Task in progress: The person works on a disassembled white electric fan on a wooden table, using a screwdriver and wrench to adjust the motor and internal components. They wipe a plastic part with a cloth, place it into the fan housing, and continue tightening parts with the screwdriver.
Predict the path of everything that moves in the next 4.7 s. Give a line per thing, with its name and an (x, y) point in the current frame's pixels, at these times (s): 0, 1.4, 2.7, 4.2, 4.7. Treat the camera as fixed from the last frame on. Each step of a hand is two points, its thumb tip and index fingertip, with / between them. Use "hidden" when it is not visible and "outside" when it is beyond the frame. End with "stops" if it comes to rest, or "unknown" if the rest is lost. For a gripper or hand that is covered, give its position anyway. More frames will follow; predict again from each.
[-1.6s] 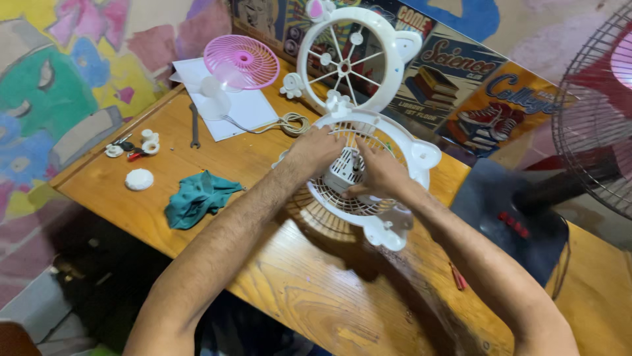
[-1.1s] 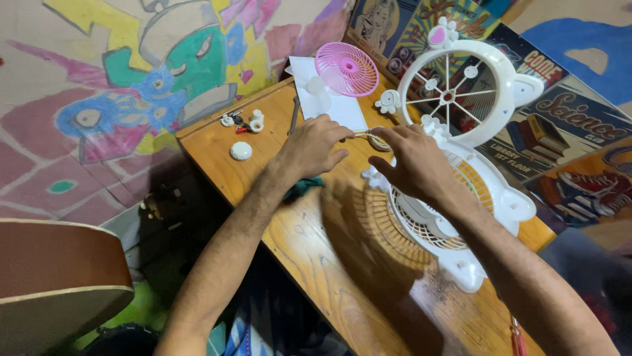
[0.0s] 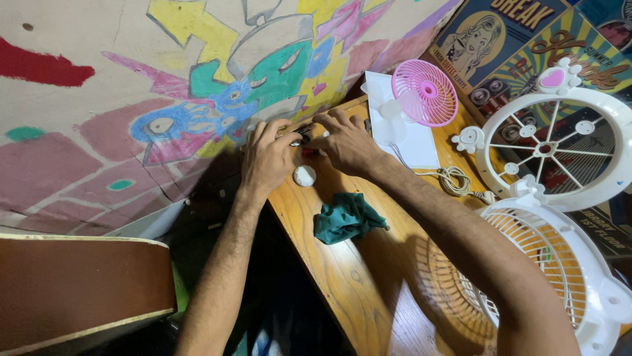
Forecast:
left hand: (287, 144)/(297, 138) (291, 141)/(296, 137) (296, 138)/(294, 135) (298, 149)/(303, 142) (306, 158)/(311, 152)
right hand: (326, 150)/(308, 148) (313, 139)/(310, 133) (310, 140)/(311, 138) (318, 141)/(318, 136) (321, 158)/(323, 156)

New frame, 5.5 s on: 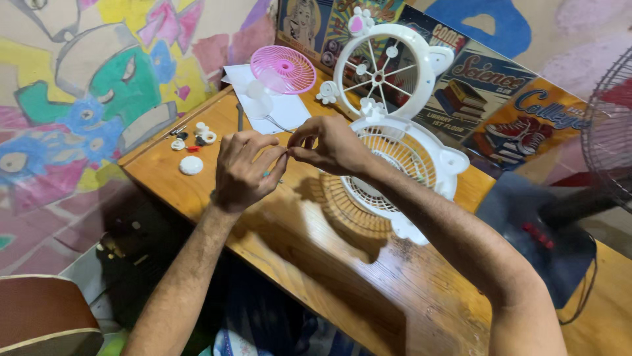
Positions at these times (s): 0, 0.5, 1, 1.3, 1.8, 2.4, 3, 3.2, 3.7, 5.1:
white fan housing with grille and motor: (395, 173) (395, 173) (384, 176) (380, 179) (377, 181) (379, 183) (377, 182) (378, 181) (378, 182) (364, 175)
screwdriver with stars-and-stripes handle: hidden (456, 227) (456, 227) (456, 227) (456, 227) (456, 227) (456, 227) (456, 227) (456, 227) (446, 212)
small metal screw: (287, 150) (367, 167) (394, 172) (401, 174) hidden hidden hidden hidden hidden hidden
left hand: (284, 154)/(281, 150) (363, 175)/(362, 165) (384, 191)/(384, 175) (382, 192)/(393, 171) (382, 206)/(388, 180) (383, 210)/(386, 187) (384, 212)/(387, 190) (384, 211)/(388, 189) (385, 211)/(388, 187) (380, 205)/(380, 184)
right hand: (292, 155)/(291, 147) (373, 170)/(371, 165) (400, 177)/(398, 169) (411, 179)/(408, 172) (416, 191)/(411, 184) (409, 198)/(410, 195) (409, 192)/(406, 191) (410, 194)/(407, 191) (408, 194)/(406, 192) (439, 218)/(448, 208)

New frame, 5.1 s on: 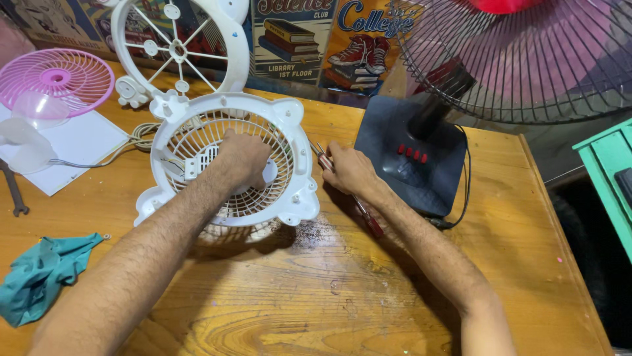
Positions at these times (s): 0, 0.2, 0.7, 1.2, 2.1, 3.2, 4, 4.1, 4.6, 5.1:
white fan housing with grille and motor: (231, 164) (233, 161) (235, 164) (240, 165) (240, 168) (240, 168) (245, 167) stops
screwdriver with stars-and-stripes handle: (327, 163) (332, 151) (338, 116) (319, 104) (292, 121) (292, 122) (296, 130) (297, 130) (295, 125) (287, 136)
left hand: (259, 191)/(250, 168) (262, 191)/(255, 164) (262, 192)/(255, 163) (265, 192)/(254, 171) (263, 194)/(253, 169) (264, 195)/(252, 170) (267, 190)/(258, 170) (268, 190)/(260, 168) (273, 192)/(271, 169) (273, 195)/(278, 171)
right hand: (327, 170)/(331, 155) (329, 155)/(338, 147) (345, 116)/(351, 113) (334, 77)/(344, 62) (297, 102)/(304, 87) (297, 102)/(305, 87) (295, 121)/(293, 96) (293, 121)/(290, 94) (294, 114)/(288, 83) (273, 120)/(284, 90)

